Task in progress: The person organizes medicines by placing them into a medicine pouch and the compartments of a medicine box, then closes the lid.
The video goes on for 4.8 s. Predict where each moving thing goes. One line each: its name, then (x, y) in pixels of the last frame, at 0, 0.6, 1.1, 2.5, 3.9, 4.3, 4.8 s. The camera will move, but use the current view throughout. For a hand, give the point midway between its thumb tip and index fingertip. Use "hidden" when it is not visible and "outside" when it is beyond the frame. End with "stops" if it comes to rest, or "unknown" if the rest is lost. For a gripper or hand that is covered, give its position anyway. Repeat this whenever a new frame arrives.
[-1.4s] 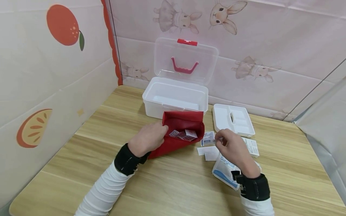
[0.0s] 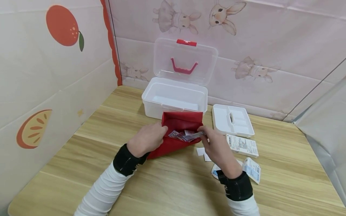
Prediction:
small printed sachet: (193, 136) (180, 135) (178, 133) stops
right hand: (195, 134) (179, 135) (177, 131) (190, 126) (198, 134) (198, 134) (203, 129)

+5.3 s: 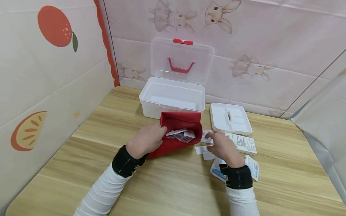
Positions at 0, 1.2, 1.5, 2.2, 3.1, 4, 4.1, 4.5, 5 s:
white adhesive bandage strip: (210, 155) (206, 156) (206, 154) (211, 134) (193, 128) (183, 136) (183, 136) (184, 137) (187, 136)
right hand: (204, 143) (200, 151) (199, 149) (206, 132) (200, 126) (186, 133) (185, 134) (185, 133) (193, 128)

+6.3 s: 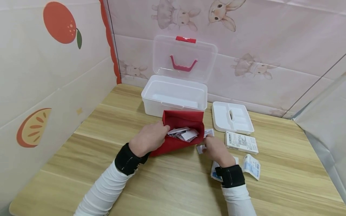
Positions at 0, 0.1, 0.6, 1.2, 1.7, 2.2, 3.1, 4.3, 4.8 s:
white adhesive bandage strip: (202, 149) (202, 149) (203, 152) (203, 153) (205, 148) (206, 145) (203, 125) (186, 134) (186, 135)
right hand: (200, 148) (200, 147) (200, 149) (198, 152) (201, 145) (202, 142) (200, 128) (189, 132) (187, 134)

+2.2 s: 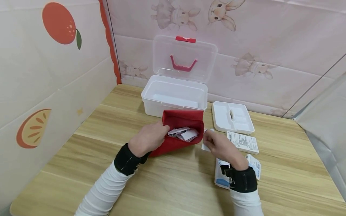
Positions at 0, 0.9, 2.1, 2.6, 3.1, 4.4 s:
white adhesive bandage strip: (206, 145) (203, 125) (186, 135) stops
right hand: (202, 142) (200, 128) (189, 132) (187, 135) (192, 139) (214, 167)

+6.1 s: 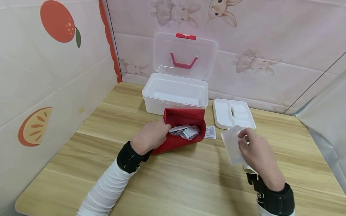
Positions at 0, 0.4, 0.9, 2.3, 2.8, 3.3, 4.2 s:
white and blue surgical dressing packet: (235, 145) (231, 131) (205, 126) (176, 133) (174, 130) stops
right hand: (238, 138) (235, 128) (215, 126) (180, 128) (176, 125) (175, 125) (174, 124)

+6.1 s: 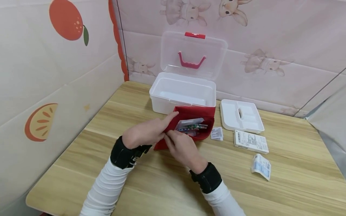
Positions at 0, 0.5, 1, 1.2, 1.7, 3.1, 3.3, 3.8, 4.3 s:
left hand: (171, 126) (171, 127) (167, 134) (166, 133) (165, 134) (160, 130) (166, 125) (173, 122) (174, 123)
right hand: (163, 138) (166, 137) (171, 138) (170, 138) (170, 138) (176, 130) stops

